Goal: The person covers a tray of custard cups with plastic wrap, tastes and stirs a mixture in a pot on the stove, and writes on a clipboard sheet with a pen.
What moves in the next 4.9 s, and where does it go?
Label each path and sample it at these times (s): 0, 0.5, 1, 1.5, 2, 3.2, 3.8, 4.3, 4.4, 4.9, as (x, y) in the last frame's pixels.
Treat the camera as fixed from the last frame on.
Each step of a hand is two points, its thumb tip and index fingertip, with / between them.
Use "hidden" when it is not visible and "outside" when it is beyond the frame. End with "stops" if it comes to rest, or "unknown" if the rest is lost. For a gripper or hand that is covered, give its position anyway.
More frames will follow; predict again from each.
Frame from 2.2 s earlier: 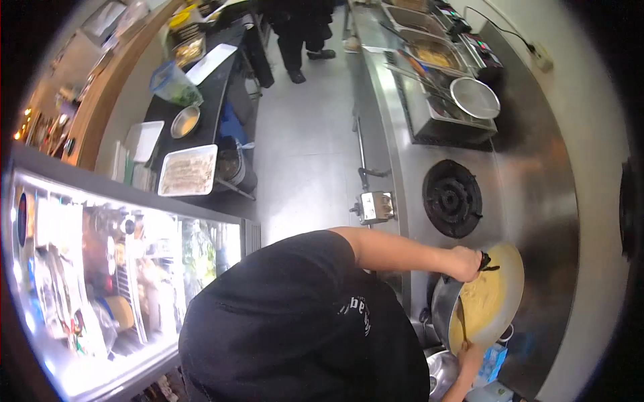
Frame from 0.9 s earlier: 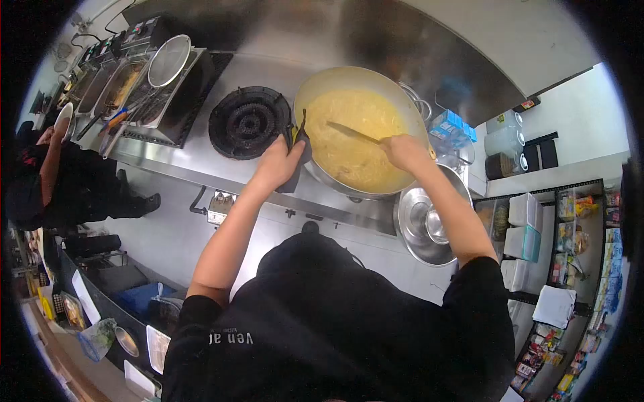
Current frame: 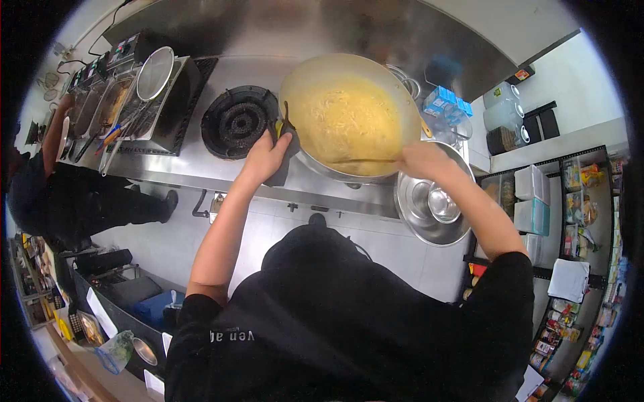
wooden spatula: (368, 161) (368, 113) (388, 157) (371, 104) (379, 161) (401, 145) (407, 146) (369, 104) (369, 89) (391, 149)
dark pot holder cloth: (285, 149) (275, 173) (279, 183) stops
metal spoon: (350, 185) (350, 185) (357, 186) (352, 198) (341, 197) (337, 129) (336, 147) (461, 342) (460, 352) (473, 359)
left hand: (288, 135)/(278, 132) (296, 192)/(287, 176) (370, 202)/(369, 192) (361, 204)/(361, 192) (346, 206)/(346, 200) (337, 140)/(338, 146) (328, 159)/(330, 167) (410, 391)/(399, 369) outside/(395, 388) outside/(412, 401)
right hand: (395, 164)/(398, 162) (389, 124)/(392, 124) (416, 158)/(418, 156) (395, 112)/(398, 110) (410, 158)/(410, 156) (444, 178)/(440, 168) (456, 165)/(453, 158) (401, 108)/(406, 109) (397, 101)/(402, 101) (431, 149)/(432, 144)

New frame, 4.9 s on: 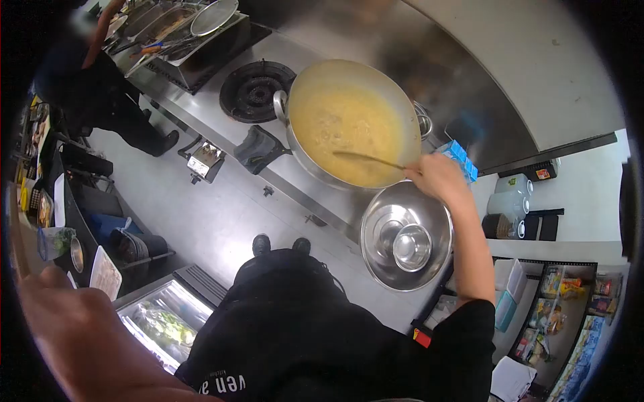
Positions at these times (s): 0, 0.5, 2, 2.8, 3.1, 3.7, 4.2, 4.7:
wooden spatula: (372, 159) (364, 137) (386, 176) (373, 141) (394, 136) (394, 143) (379, 124) (357, 145)
metal spoon: (320, 377) (334, 400) (211, 182) (280, 114) (317, 116) (316, 122) (253, 226) outside
left hand: outside/(215, 389) outside/(212, 383) (159, 194)/(179, 205) (250, 125)/(260, 128) (306, 118)/(303, 126) (302, 122)/(304, 129) (149, 224)/(168, 249) (160, 399)/(186, 396)
right hand: (412, 174)/(416, 172) (396, 153)/(400, 153) (414, 176)/(419, 178) (400, 167)/(402, 166) (424, 182)/(424, 178) (431, 183)/(431, 181) (403, 140)/(411, 143) (394, 153)/(402, 156)

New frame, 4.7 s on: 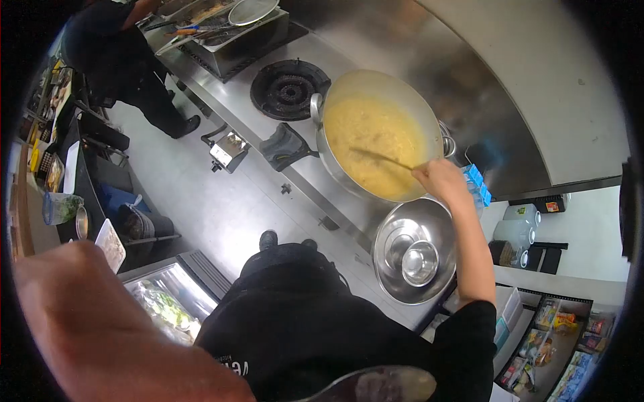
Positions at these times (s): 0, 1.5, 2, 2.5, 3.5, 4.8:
wooden spatula: (386, 159) (428, 175) (399, 198) (383, 135) (396, 185) (396, 185)
metal spoon: (337, 393) (256, 207) (266, 191) (275, 194) (390, 242) (198, 79)
large steel bowl with small nested bowl: (415, 251) (415, 251) (415, 251) (415, 251) (417, 252) (248, 60)
left hand: (213, 397)/(248, 392) (192, 213)/(212, 220) (208, 197)/(228, 208) (221, 200)/(239, 210) (373, 245)/(372, 251) (190, 85)/(195, 64)
right hand: (421, 171)/(426, 175) (442, 177)/(449, 191) (426, 209)/(431, 207) (395, 151)/(399, 153) (469, 258)/(481, 259) (273, 118)/(289, 114)

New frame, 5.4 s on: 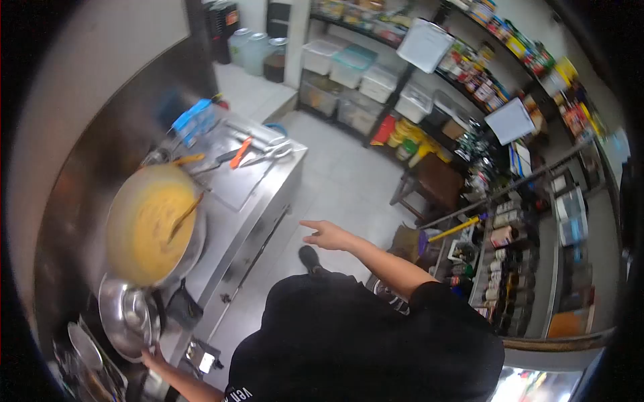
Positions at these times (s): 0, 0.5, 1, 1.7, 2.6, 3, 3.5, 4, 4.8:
clear ballpoint pen: hidden hidden hidden (524, 153) (538, 129) (534, 124) (530, 128) (533, 131) (524, 117)
left hand: (152, 346)/(144, 348) (180, 157)/(152, 177) (413, 60)/(402, 48) (505, 123)/(503, 114) (504, 105)/(501, 111) (507, 101)/(505, 109) (509, 103)/(507, 112) stops
right hand: (306, 242)/(299, 225) (427, 167)/(424, 172) (492, 158)/(490, 161) (523, 158)/(525, 152) (536, 132)/(540, 127) (533, 126)/(533, 125) (540, 133)/(531, 124) (539, 139)/(534, 130) (520, 107)/(520, 110)

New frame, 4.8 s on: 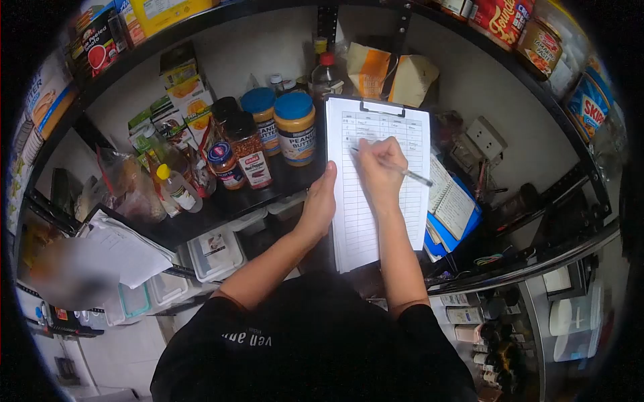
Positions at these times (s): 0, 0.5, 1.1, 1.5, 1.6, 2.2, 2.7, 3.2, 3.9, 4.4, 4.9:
clear ballpoint pen: (396, 168) (394, 165) (392, 164) (393, 162) (400, 165) (395, 163) (396, 162) (404, 164) (399, 164) (403, 160) (411, 162)
left hand: (329, 164)/(342, 171) (330, 164)/(335, 164) (334, 165)/(338, 163) (337, 163)/(346, 158) (336, 163)/(346, 160) (336, 164)/(344, 160) (335, 164)/(346, 161) (335, 164)/(343, 161) (333, 165)/(342, 163) (332, 166)/(342, 165) (334, 165)/(346, 167)
right hand: (360, 143)/(371, 155) (360, 143)/(366, 159) (357, 143)/(365, 159) (361, 140)/(369, 157) (366, 140)/(372, 158) (363, 141)/(370, 159) (364, 143)/(372, 159) (372, 141)/(377, 158) (366, 144)/(374, 161) (373, 140)/(382, 159) (377, 140)/(388, 156)

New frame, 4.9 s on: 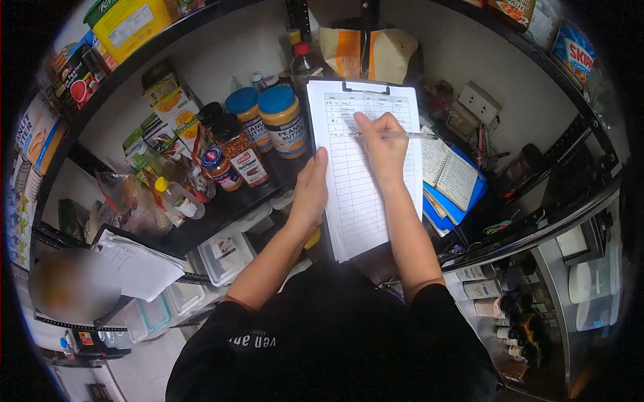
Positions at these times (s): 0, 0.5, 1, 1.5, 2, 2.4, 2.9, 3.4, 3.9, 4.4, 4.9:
clipboard with log sheet: (365, 167) (366, 167) (363, 165) (363, 164) (349, 160) (339, 157) (364, 164) stops

